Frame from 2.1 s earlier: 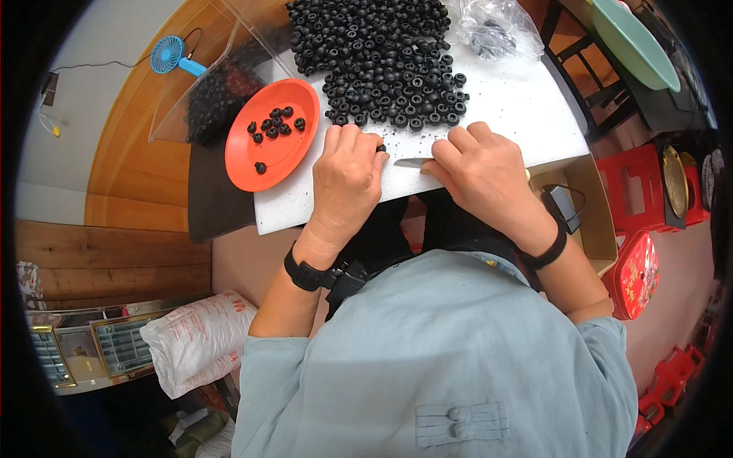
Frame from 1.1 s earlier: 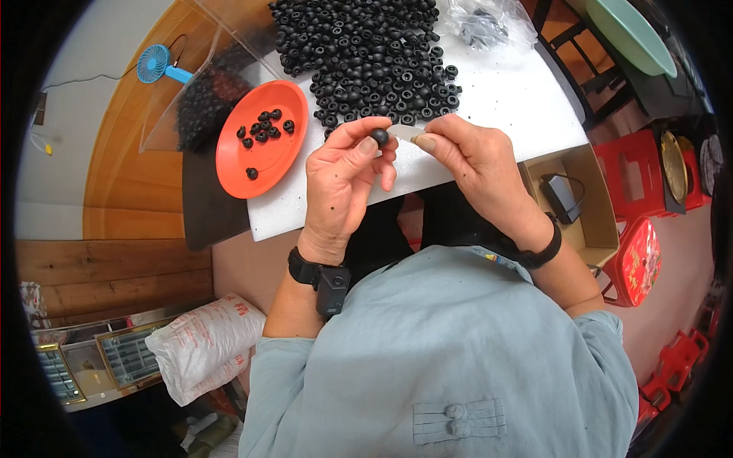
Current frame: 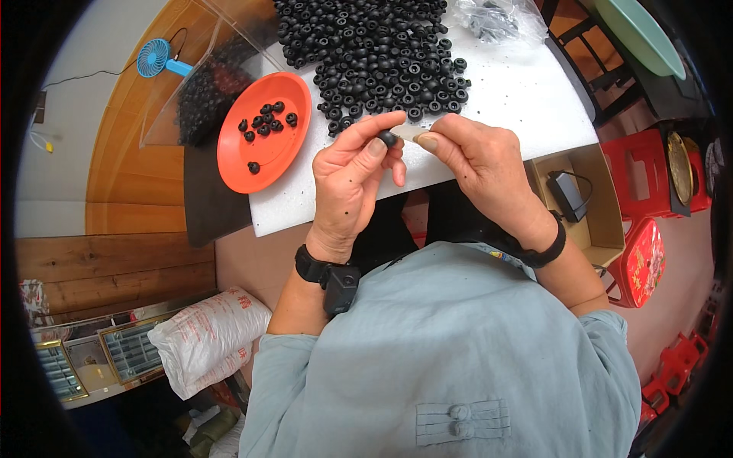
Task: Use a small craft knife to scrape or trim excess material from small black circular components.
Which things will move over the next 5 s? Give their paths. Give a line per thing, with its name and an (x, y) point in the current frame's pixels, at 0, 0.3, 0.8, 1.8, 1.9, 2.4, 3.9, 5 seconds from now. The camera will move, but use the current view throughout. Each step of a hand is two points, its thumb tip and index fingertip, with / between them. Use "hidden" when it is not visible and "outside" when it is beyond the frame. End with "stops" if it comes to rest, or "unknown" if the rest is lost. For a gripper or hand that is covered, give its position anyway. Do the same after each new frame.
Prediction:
small craft knife: (417, 135) (417, 135) (416, 138) (440, 136) (438, 137) (438, 139) (426, 137) (429, 141)
left hand: (376, 141)/(396, 118) (378, 140)/(398, 117) (378, 140)/(399, 120) (307, 137)/(305, 119) (330, 133)/(329, 121) (324, 137)/(330, 128) (388, 142)/(404, 119) (393, 143)/(406, 117)
right hand: (420, 139)/(442, 148) (421, 139)/(441, 149) (422, 143)/(443, 149) (447, 138)/(443, 144) (447, 139)/(442, 145) (447, 141)/(444, 143) (430, 141)/(446, 149) (435, 145)/(450, 153)

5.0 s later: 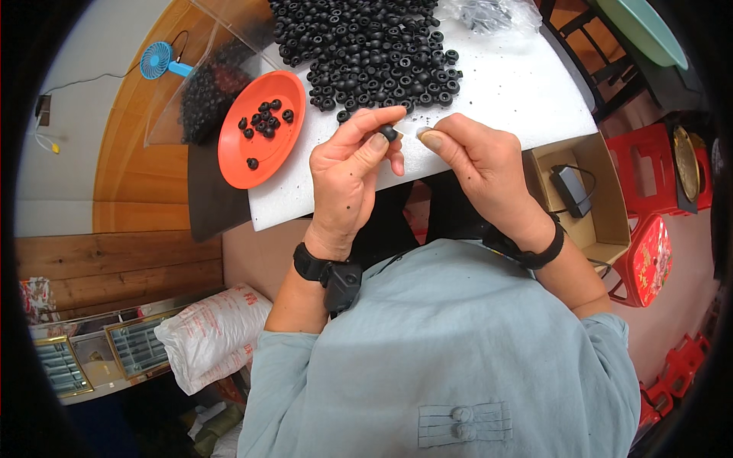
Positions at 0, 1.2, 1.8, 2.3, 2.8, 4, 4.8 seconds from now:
small craft knife: (420, 133) (440, 123) (439, 131) (428, 132) (421, 129) (437, 124) (423, 130)
small black round component: (387, 133) (383, 133) (268, 97) stops
small black round component: (344, 116) (344, 116) (344, 116) (374, 129) (386, 135) (391, 129) (398, 133)
left hand: (383, 136)/(397, 110) (378, 138)/(390, 112) (336, 124)/(329, 111) (367, 135)/(370, 125) (377, 134)/(395, 114) (381, 129)/(400, 109) (387, 132)/(406, 113)
right hand: (426, 137)/(443, 145) (443, 134)/(445, 142) (446, 134)/(445, 143) (434, 135)/(441, 143) (424, 130)/(442, 140) (440, 132)/(448, 143) (428, 135)/(443, 143)

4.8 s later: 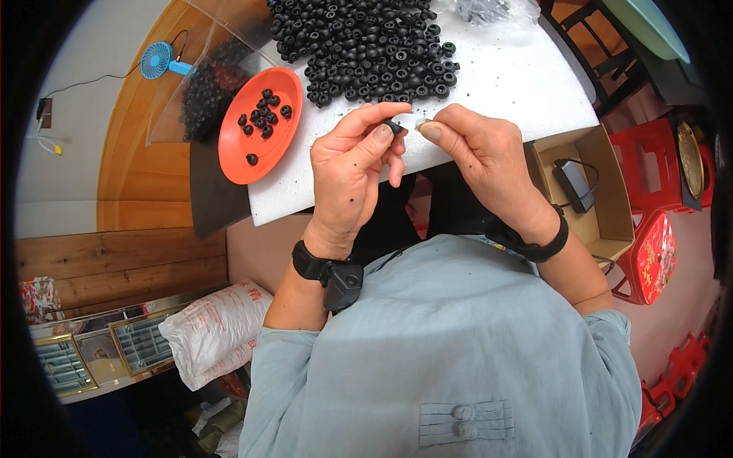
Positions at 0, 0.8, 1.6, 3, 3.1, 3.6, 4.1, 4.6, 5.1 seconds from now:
small craft knife: (419, 124) (443, 117) (439, 121) (420, 119) (421, 119) (418, 119) (419, 121) stops
small black round component: hidden hidden (358, 110) (382, 118) (381, 119) (387, 123) (388, 124) stops
left hand: (382, 126)/(402, 107) (347, 102)/(346, 92) (362, 115)/(366, 104) (371, 114)/(390, 103) (372, 114)/(392, 102) (379, 125)/(398, 100) (387, 127)/(405, 101) stops
right hand: (424, 128)/(439, 136) (451, 121)/(448, 138) (446, 125)/(445, 135) (428, 120)/(440, 133) (428, 120)/(441, 133) (425, 121)/(440, 133) (424, 125)/(441, 136) (423, 128)/(442, 138) (424, 131)/(442, 140)

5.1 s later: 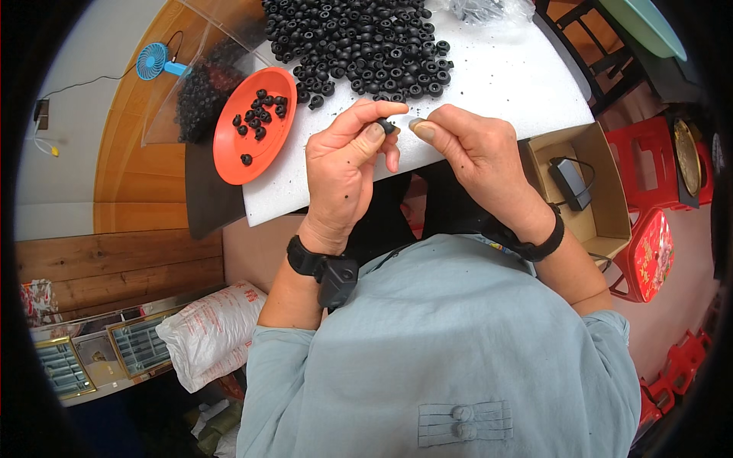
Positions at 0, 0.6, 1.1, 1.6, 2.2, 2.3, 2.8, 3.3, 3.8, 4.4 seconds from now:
small craft knife: (415, 124) (437, 115) (437, 116) (438, 115) (414, 118) (413, 118) (414, 119) (415, 121) (410, 128) (446, 103)
small black round component: (385, 126) (292, 111) (266, 143) stops
small black round component: hidden hidden (369, 107) (380, 119) (380, 126) (380, 123) (383, 122) (384, 123) (382, 122) (263, 114)
left hand: (379, 125)/(399, 105) (291, 113)/(294, 91) (368, 112)/(374, 97) (372, 125)/(377, 110) (377, 127)/(387, 110) (373, 127)/(385, 108) (379, 125)/(394, 100) (381, 125)/(397, 104) (383, 124)/(398, 106) (259, 120)/(260, 99)
right hand: (418, 130)/(437, 139) (445, 119)/(440, 132) (446, 120)/(439, 133) (446, 121)/(441, 132) (423, 118)/(434, 130) (421, 120)/(434, 132) (419, 121)/(434, 134) (419, 123)/(434, 135) (415, 131)/(438, 141) (460, 109)/(448, 131)

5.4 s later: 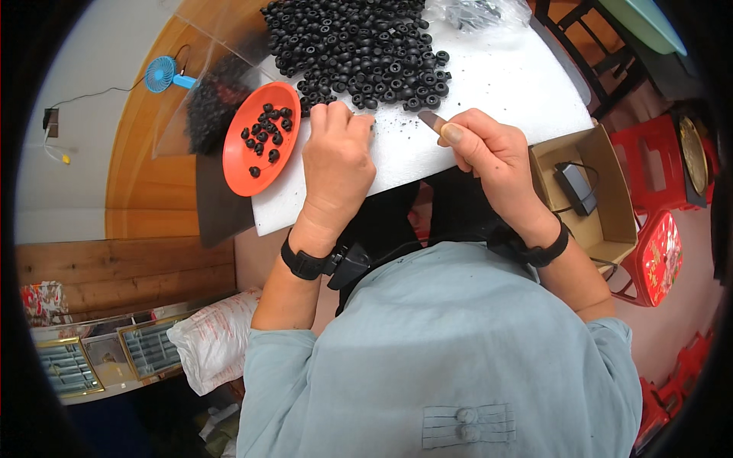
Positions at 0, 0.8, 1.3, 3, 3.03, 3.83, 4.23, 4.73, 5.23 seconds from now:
small craft knife: (439, 125) (416, 132) (416, 132) (458, 115) (458, 116) (413, 127) stops
small black round component: (372, 126) (383, 133) (388, 134) hidden hidden hidden hidden hidden hidden
small black round component: hidden hidden hidden (402, 108) (403, 110) (375, 129) (381, 133) stops
left hand: (365, 130)/(368, 120) (375, 133)/(392, 112) (383, 135)/(397, 111) (398, 114)/(402, 100) (400, 114)/(402, 101) (367, 130)/(381, 113) (375, 136)/(392, 110) (380, 138)/(395, 113) (383, 137)/(396, 112)
right hand: (448, 129)/(442, 146) (421, 133)/(434, 144) (421, 134)/(434, 145) (469, 121)/(456, 141) (469, 121)/(456, 141) (418, 127)/(432, 141) (417, 131)/(434, 142) (414, 134)/(435, 145) (421, 133)/(435, 145)

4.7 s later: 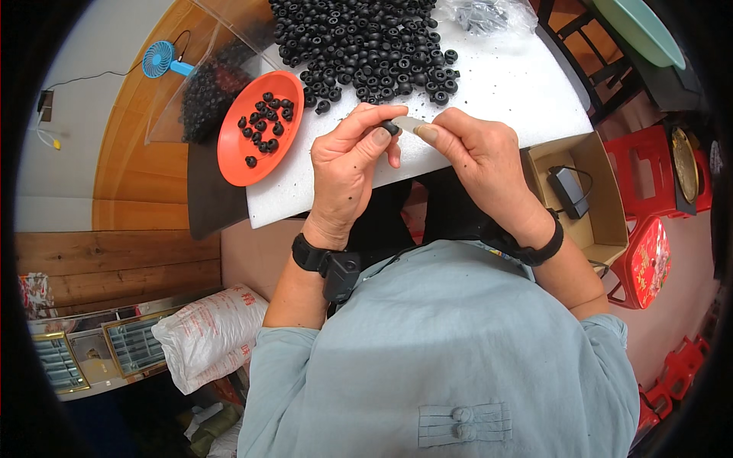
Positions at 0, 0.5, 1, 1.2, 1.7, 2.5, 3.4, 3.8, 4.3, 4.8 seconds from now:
small craft knife: (418, 127) (420, 126) (419, 127) (419, 127) (417, 131) (511, 87) (509, 100) (503, 100) (475, 110) (429, 127)
small black round component: hidden hidden hidden hidden hidden hidden hidden (378, 117) (389, 131) (390, 134)
left hand: (387, 131)/(402, 108) (389, 130)/(403, 106) (387, 131)/(404, 108) (388, 131)/(405, 108) (387, 132)/(404, 112) (432, 100)/(440, 64) (360, 121)/(358, 107) (381, 122)/(378, 110) (378, 137)/(388, 120) (388, 140)/(396, 125)
right hand: (421, 129)/(439, 141) (427, 128)/(439, 141) (426, 129)/(438, 141) (425, 130)/(439, 141) (421, 136)/(441, 146) (519, 94)/(498, 109) (516, 105)/(500, 117) (511, 105)/(494, 115) (483, 112)/(484, 120) (438, 129)/(447, 139)

